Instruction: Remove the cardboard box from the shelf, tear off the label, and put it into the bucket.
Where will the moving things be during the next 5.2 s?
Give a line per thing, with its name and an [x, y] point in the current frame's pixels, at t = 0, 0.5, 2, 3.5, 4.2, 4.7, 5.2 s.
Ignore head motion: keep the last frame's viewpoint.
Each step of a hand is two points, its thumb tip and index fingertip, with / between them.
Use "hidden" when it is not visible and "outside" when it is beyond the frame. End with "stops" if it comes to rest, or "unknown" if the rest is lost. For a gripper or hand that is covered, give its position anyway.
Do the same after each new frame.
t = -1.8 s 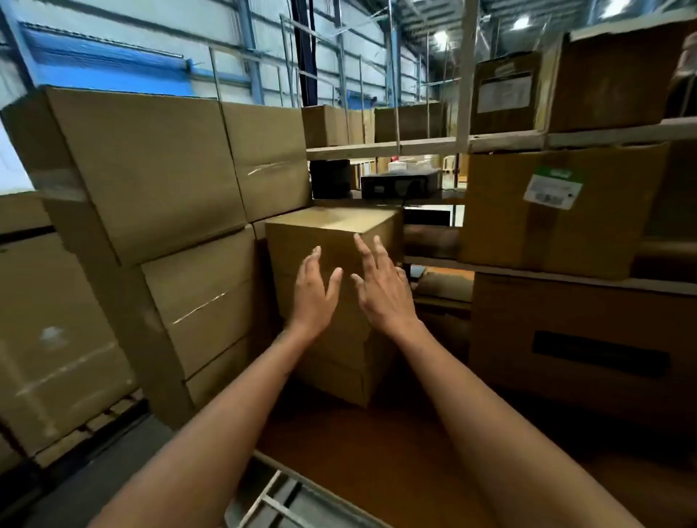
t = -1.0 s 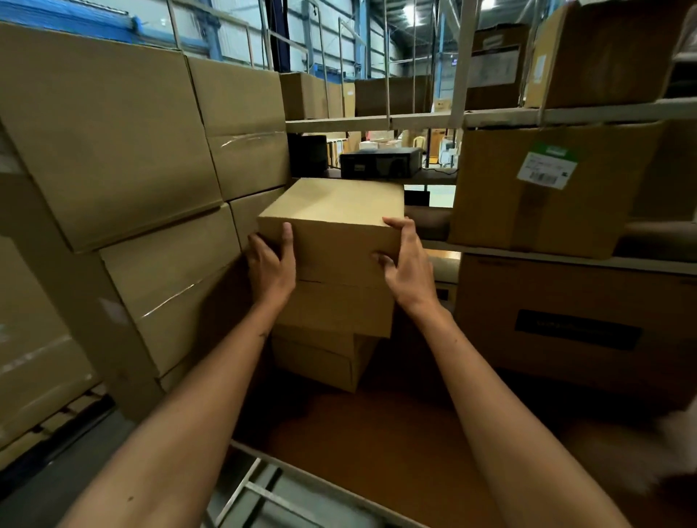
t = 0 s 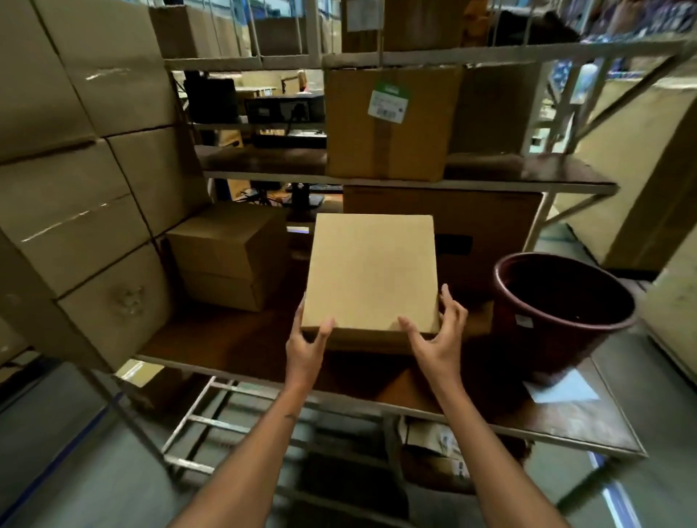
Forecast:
plain cardboard box: [372, 281] [383, 323] [379, 324] [391, 314] stops
left hand: [334, 315]/[310, 297] [346, 384]/[323, 336] [360, 290]/[324, 275] [368, 280]/[348, 265] [382, 266]/[375, 253] [380, 252]/[378, 248] [375, 248]/[380, 247]
right hand: [401, 317]/[442, 287] [402, 385]/[447, 351] [405, 295]/[451, 278] [413, 286]/[430, 278] [394, 271]/[393, 263] [399, 255]/[408, 256] [408, 252]/[402, 249]

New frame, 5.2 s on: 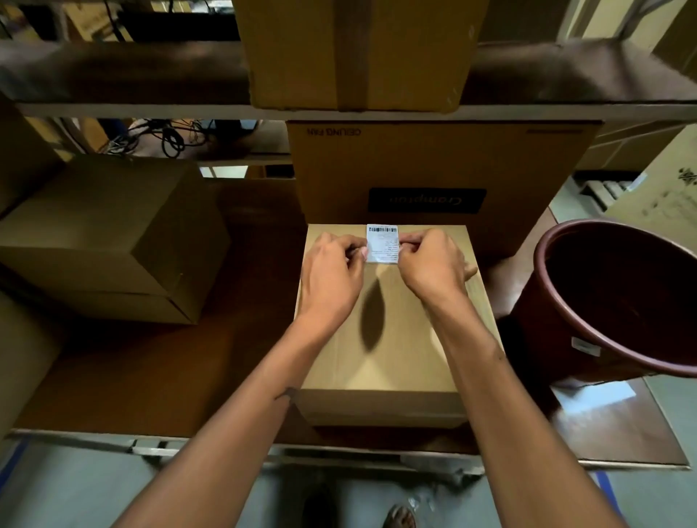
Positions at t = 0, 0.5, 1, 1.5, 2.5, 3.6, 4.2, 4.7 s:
white barcode label with blue back: [382, 244] [383, 244] [376, 235] [386, 232] [373, 205] [425, 261] [506, 281] [652, 279]
left hand: [359, 244]/[365, 237] [352, 239]/[362, 241] [349, 239]/[359, 227] [353, 237]/[360, 216] [337, 200]/[345, 201] [411, 241]/[415, 239] [497, 266]/[497, 257] [637, 264]/[598, 248]
right hand: [410, 243]/[398, 233] [402, 223]/[414, 249] [391, 222]/[395, 248] [385, 211]/[395, 217] [394, 203]/[391, 203] [438, 256]/[446, 254] [540, 280]/[537, 279] [669, 276]/[660, 278]

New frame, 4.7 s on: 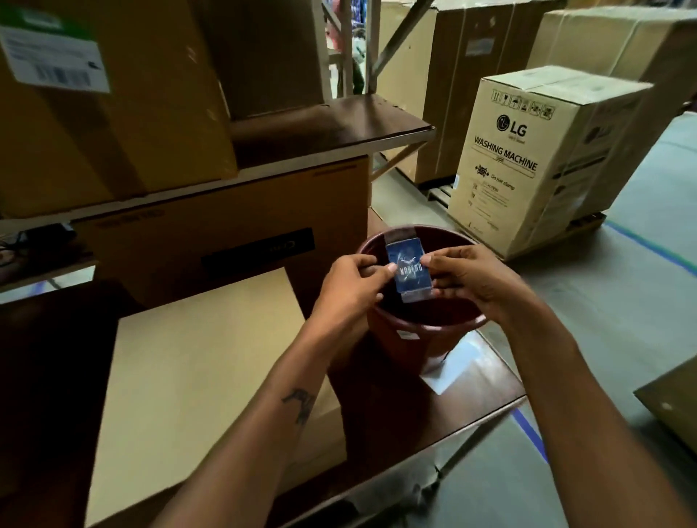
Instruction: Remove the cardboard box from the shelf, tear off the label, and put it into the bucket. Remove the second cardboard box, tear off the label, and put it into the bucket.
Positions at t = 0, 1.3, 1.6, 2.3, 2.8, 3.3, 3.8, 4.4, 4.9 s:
plain cardboard box: [209, 397] [209, 397] [209, 397] [209, 397] [227, 418] [263, 358] [277, 311] [290, 304] [290, 304]
left hand: [395, 259]/[377, 253] [383, 268]/[380, 258] [376, 264]/[375, 257] [246, 349]/[231, 325] [185, 503]/[87, 446] [204, 419]/[145, 376] [231, 353]/[182, 316] [196, 395]/[145, 373] outside
right hand: [424, 260]/[422, 263] [420, 282]/[417, 286] [391, 268]/[390, 265] [271, 376]/[280, 325] [261, 469]/[289, 392] [313, 380]/[318, 327] [327, 333]/[335, 282] [252, 377]/[255, 332] [1, 475]/[4, 438]

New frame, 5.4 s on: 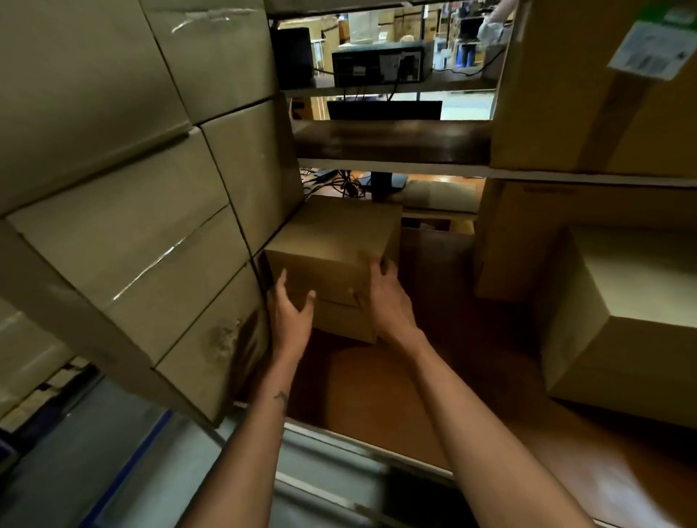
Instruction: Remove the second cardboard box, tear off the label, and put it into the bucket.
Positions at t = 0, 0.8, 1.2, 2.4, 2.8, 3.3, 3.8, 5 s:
plain cardboard box: [335, 267] [440, 322] [505, 365] [480, 378] [512, 394] [509, 392] [514, 368] [480, 383]
left hand: [313, 288]/[284, 268] [383, 333]/[374, 342] [462, 386]/[387, 388] [520, 455]/[558, 409] [569, 449]/[539, 387] [460, 385]/[401, 363] [482, 385]/[424, 345] [430, 345]/[394, 326]
right hand: [354, 286]/[363, 247] [515, 364]/[521, 334] [624, 410]/[631, 398] [554, 501]/[569, 490] [639, 436]/[657, 405] [622, 419]/[627, 395] [621, 410]/[625, 385] [548, 384]/[558, 350]

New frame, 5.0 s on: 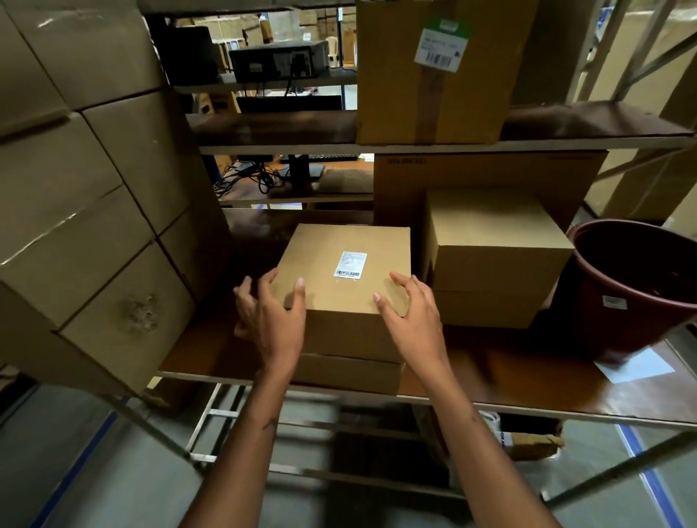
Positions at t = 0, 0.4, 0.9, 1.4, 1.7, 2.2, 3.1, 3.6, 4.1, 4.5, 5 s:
plain cardboard box: [345, 305] [365, 310] stops
white barcode label with blue back: [351, 265] [351, 265] [351, 265] [351, 265] [360, 271] [364, 275] [357, 268] [351, 240] [383, 231] [489, 228] outside
left hand: [301, 279]/[277, 270] [333, 296]/[303, 283] [349, 271]/[346, 258] [353, 273]/[353, 265] [356, 269]/[357, 267] [356, 268]/[356, 275] [361, 256]/[354, 281] [357, 241]/[361, 254] [381, 237]/[391, 235] [461, 248]/[456, 235] [601, 251]/[601, 253]
right hand: [379, 289]/[391, 268] [410, 290]/[417, 270] [381, 273]/[391, 267] [380, 273]/[397, 258] [382, 273]/[396, 256] [359, 276]/[391, 265] [374, 271]/[379, 278] [366, 252]/[397, 234] [419, 239]/[412, 237] [485, 259]/[493, 251] [633, 255]/[637, 263]

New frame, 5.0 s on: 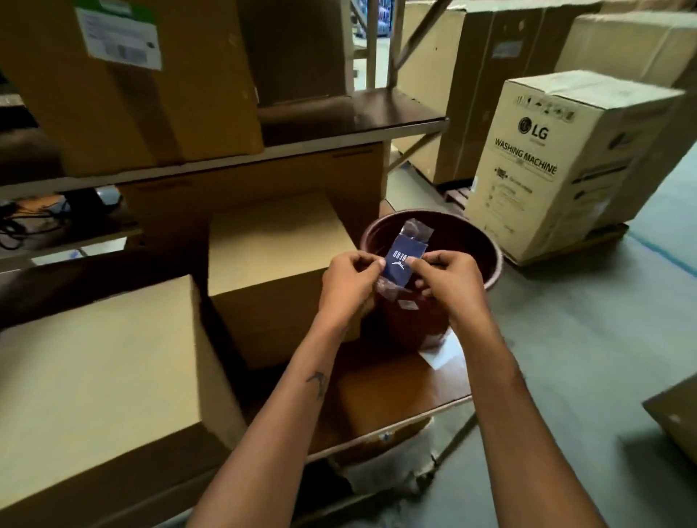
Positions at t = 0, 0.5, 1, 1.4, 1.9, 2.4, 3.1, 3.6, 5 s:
plain cardboard box: [109, 403] [109, 403] [109, 403] [109, 403] [109, 403] [109, 403] [109, 403] [128, 411] [165, 317]
white barcode label with blue back: [403, 259] [421, 257] hidden hidden hidden hidden hidden hidden hidden
left hand: [381, 257]/[382, 260] [410, 249]/[399, 252] [390, 232]/[388, 230] [276, 272]/[273, 267] [103, 387]/[104, 360] [61, 403]/[63, 358] [30, 402]/[34, 366] [32, 402]/outside [132, 395]/[60, 378]
right hand: [407, 256]/[414, 263] [426, 252]/[439, 264] [419, 250]/[428, 244] [293, 278]/[291, 267] [132, 389]/[136, 361] [70, 409]/[85, 360] [45, 403]/[79, 345] [62, 392]/[102, 336] [227, 350]/[242, 347]

